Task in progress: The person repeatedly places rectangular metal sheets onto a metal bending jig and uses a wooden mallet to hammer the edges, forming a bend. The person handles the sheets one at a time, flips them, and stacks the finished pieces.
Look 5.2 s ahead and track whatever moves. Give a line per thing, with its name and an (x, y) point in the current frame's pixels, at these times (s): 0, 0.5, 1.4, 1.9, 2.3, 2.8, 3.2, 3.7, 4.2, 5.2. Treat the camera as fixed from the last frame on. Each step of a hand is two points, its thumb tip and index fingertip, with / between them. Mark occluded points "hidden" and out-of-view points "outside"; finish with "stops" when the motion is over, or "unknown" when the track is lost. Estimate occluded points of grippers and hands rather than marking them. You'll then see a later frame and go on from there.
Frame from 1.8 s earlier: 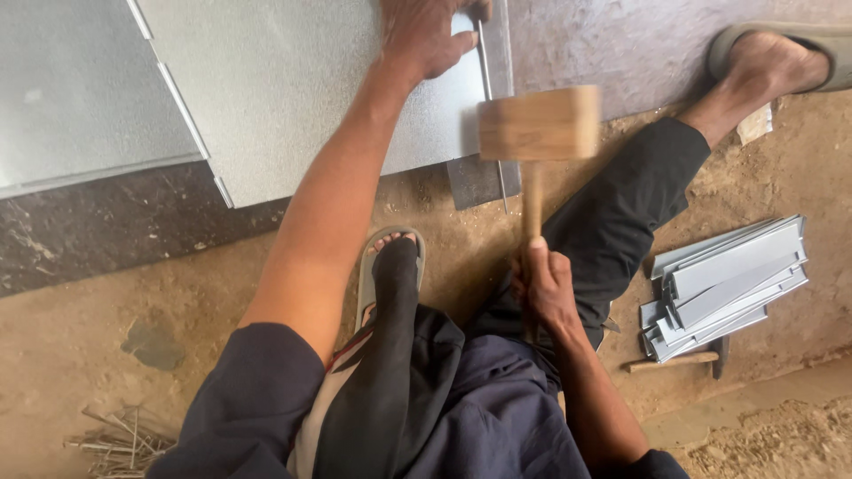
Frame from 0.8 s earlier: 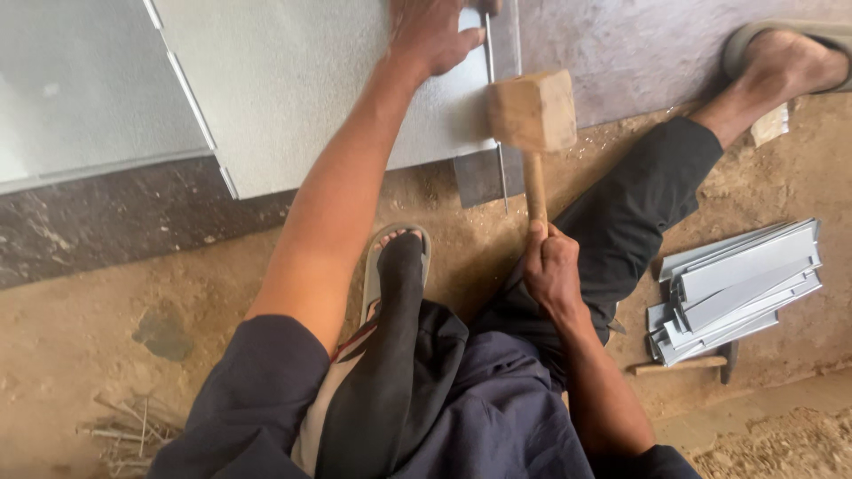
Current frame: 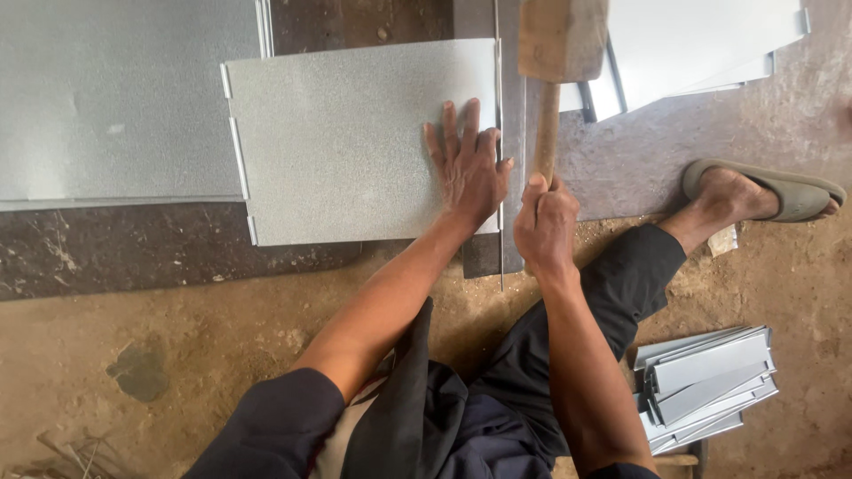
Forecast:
wooden mallet: (556, 73) (553, 65) (540, 75) (561, 98) (547, 146) (541, 184) (534, 179) (548, 150) (536, 110) (552, 206)
thin metal rod: (499, 140) (501, 138) (501, 141) (501, 141) (503, 159) stops
left hand: (509, 163)/(494, 139) (510, 164)/(495, 146) (508, 162)/(494, 135) (510, 172)/(494, 133) (480, 186)/(479, 88) (481, 186)/(480, 89) (469, 149)/(488, 66) (482, 185)/(472, 82) stops
right hand: (534, 172)/(527, 194) (537, 170)/(532, 192) (534, 170)/(523, 205) (541, 191)/(535, 224) (527, 236)/(526, 263) (529, 260)/(526, 270) (527, 263)/(526, 288) (539, 239)/(522, 275) (529, 209)/(531, 243) (533, 277)/(532, 302)

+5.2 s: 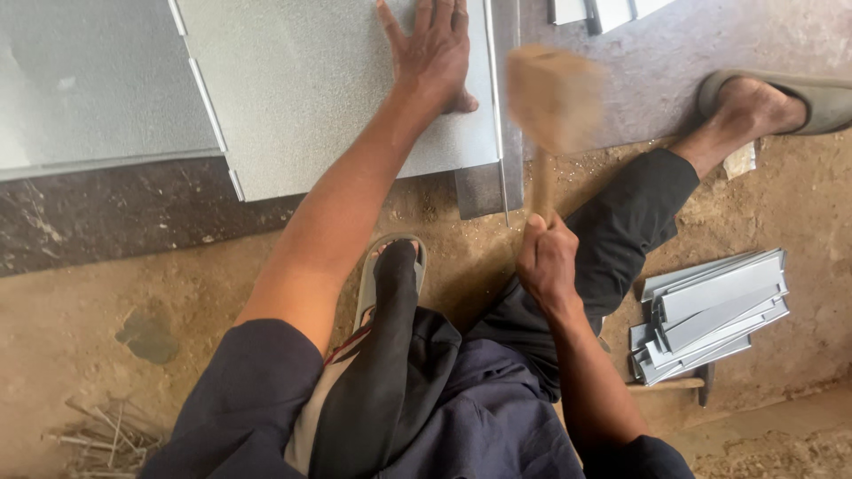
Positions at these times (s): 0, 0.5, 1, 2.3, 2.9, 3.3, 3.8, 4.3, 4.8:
wooden mallet: (550, 129) (533, 134) (524, 143) (495, 184) (514, 141) (509, 117) (531, 56) outside outside
metal sheet with tabbed edge: (343, 67) (346, 68) (332, 79) (415, 97) (430, 88) (443, 92) (413, 80) (421, 63) (414, 62)
thin metal rod: (495, 93) (495, 93) (489, 76) (539, 121) (541, 115) (551, 110) (517, 82) (510, 52) (502, 52)
left hand: (474, 116)/outside (465, 127)/(457, 93) (293, 166)/(310, 150) (476, 164)/(476, 157) (484, 166)/(484, 168) (501, 177)/(519, 178) (479, 180)/(480, 171) (476, 178)/(482, 174) (472, 174)/(482, 168)
right hand: (531, 209)/(532, 237) (534, 216)/(536, 246) (520, 226)/(522, 256) (500, 278)/(493, 290) (503, 242)/(498, 260) (499, 214)/(495, 234) (509, 169)/(499, 189) (508, 126)/(498, 154) (495, 102)/(488, 139)

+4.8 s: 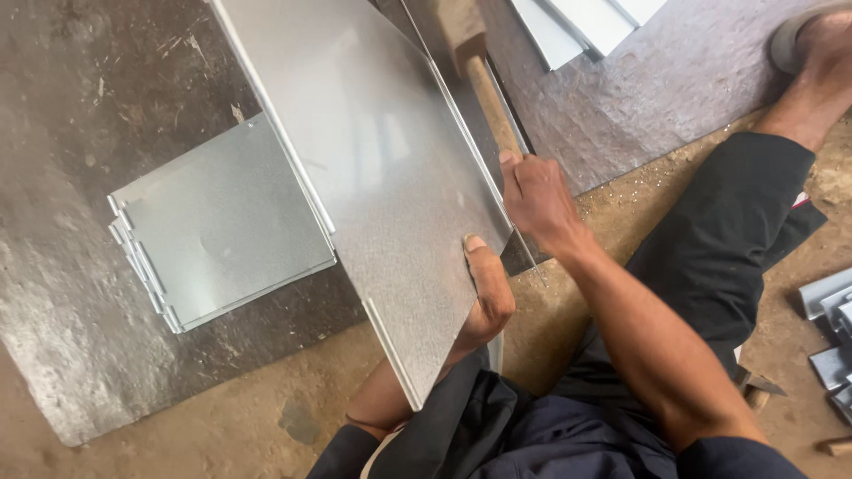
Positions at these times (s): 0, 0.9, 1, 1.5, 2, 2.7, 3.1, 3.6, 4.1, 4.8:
wooden mallet: (471, 53) (488, 87) (472, 112) (518, 160) (545, 203) (570, 222) (573, 219) (537, 106) (517, 33) (516, 75)
metal sheet with tabbed edge: (379, 180) (365, 188) (364, 190) (362, 189) (374, 193) (301, 180) (383, 183) (377, 180) (381, 176) (381, 173)
thin metal rod: (466, 133) (469, 149) (470, 158) (484, 168) (496, 180) (488, 148) (464, 143) stops
left hand: (464, 243)/(463, 238) (456, 249)/(462, 245) (456, 248)/(464, 244) (457, 237)/(455, 235) (456, 236)/(464, 233) (383, 258)/(376, 245) (406, 269)/(437, 290) (483, 175)/(430, 82) (489, 171)/(446, 82) (484, 167)/(447, 84)
right hand: (503, 162)/(514, 193) (515, 189)/(521, 215) (513, 205)/(524, 226) (538, 255)/(550, 277) (562, 295)/(565, 306) (594, 306)/(603, 333) (601, 300)/(608, 324) (558, 211)/(567, 241) (541, 145)/(555, 179) (556, 174)/(570, 210)

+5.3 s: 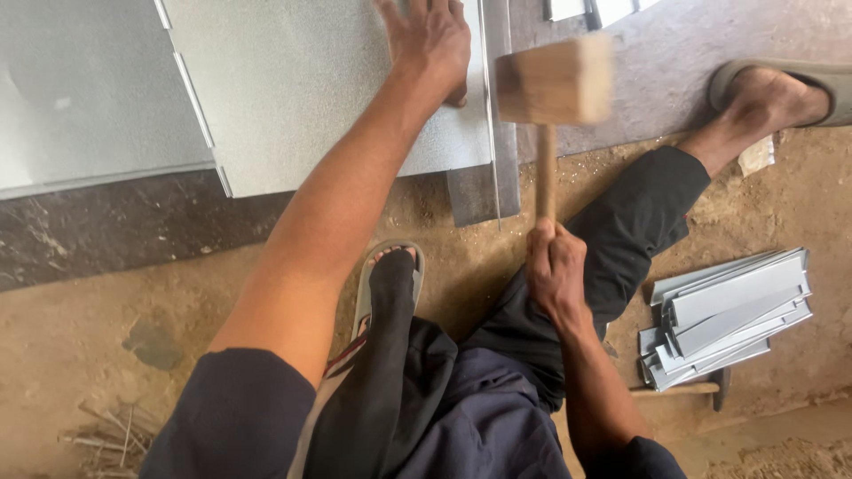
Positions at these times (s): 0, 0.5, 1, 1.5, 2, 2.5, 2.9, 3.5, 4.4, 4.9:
wooden mallet: (550, 113) (555, 146) (569, 160) stops
metal sheet with tabbed edge: (331, 62) (333, 64) (343, 66) outside (383, 37) (386, 31) (328, 33) (59, 82) (62, 44) (62, 44)
thin metal rod: (487, 87) (487, 87) (489, 48) (498, 122) (506, 191) (505, 211) (473, 202) (559, 180) (528, 34) (495, 0)
right hand: (540, 221)/(533, 249) (556, 240)/(541, 265) (555, 214)/(567, 208) (581, 210)/(593, 194) (528, 192)/(545, 201) (500, 200)/(507, 203) (632, 244)/(632, 251) (637, 295)/(629, 315) (492, 214)/(495, 200) (484, 228)/(480, 245)

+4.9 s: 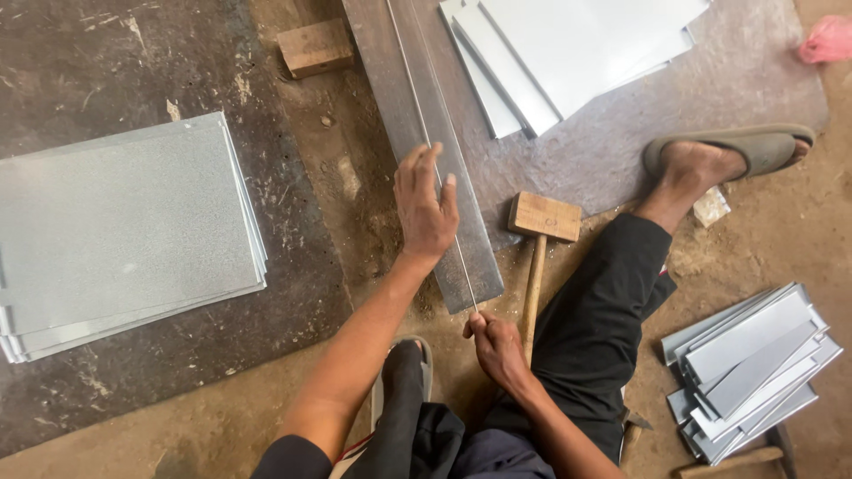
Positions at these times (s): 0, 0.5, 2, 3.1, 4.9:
wooden mallet: (542, 241) (542, 241) (542, 241) (542, 241) (502, 274)
thin metal rod: (429, 149) (436, 169) (489, 243) (464, 215) (475, 209)
metal sheet with folded edges: (592, 37) (585, 28) (371, 167) (344, 208) (332, 235)
left hand: (450, 177)/(436, 146) (466, 187)/(462, 162) (255, 246)/(228, 218) (451, 186)/(452, 162) (461, 190)/(443, 174)
right hand: (476, 312)/(476, 328) (542, 114)/(547, 113) (508, 311)/(508, 344) (505, 339)/(505, 354) (513, 338)/(519, 357)

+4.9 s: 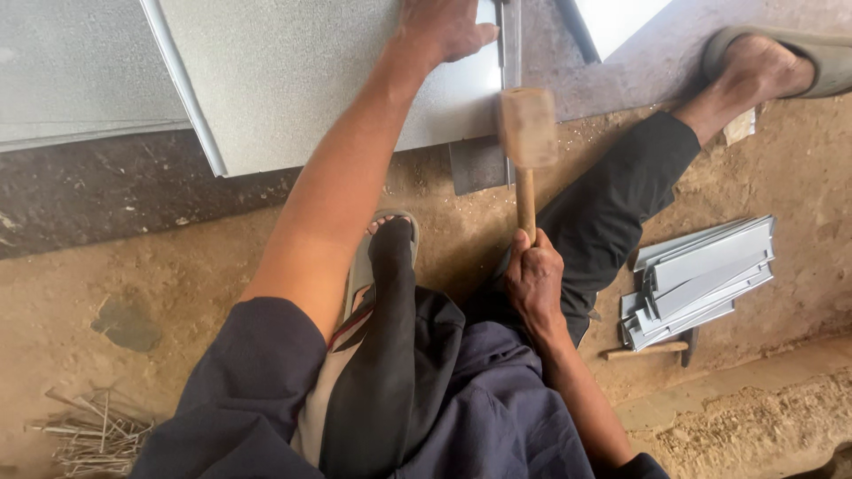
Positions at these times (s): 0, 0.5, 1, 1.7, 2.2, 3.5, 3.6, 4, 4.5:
wooden mallet: (527, 157) (544, 147) (542, 149) outside outside outside outside (530, 25) (537, 86)
thin metal rod: (503, 67) (506, 62) (511, 56) outside outside (514, 3) stops
metal sheet with folded edges: (326, 60) (330, 52) (329, 50) (327, 37) stops
left hand: (494, 36)/(474, 6) (495, 36)/(479, 3) (494, 36)/(495, 7) (504, 32)/outside (501, 30)/outside (482, 54)/outside (474, 61)/outside (464, 66)/outside (473, 60)/outside
right hand: (520, 231)/(518, 250) (530, 231)/(513, 260) (527, 229)/(518, 249) (525, 32)/(525, 74) (529, 28)/(527, 68) (551, 83)/(537, 120) (539, 110)/(527, 142) (519, 147)/(525, 183) (524, 187)/(522, 217)

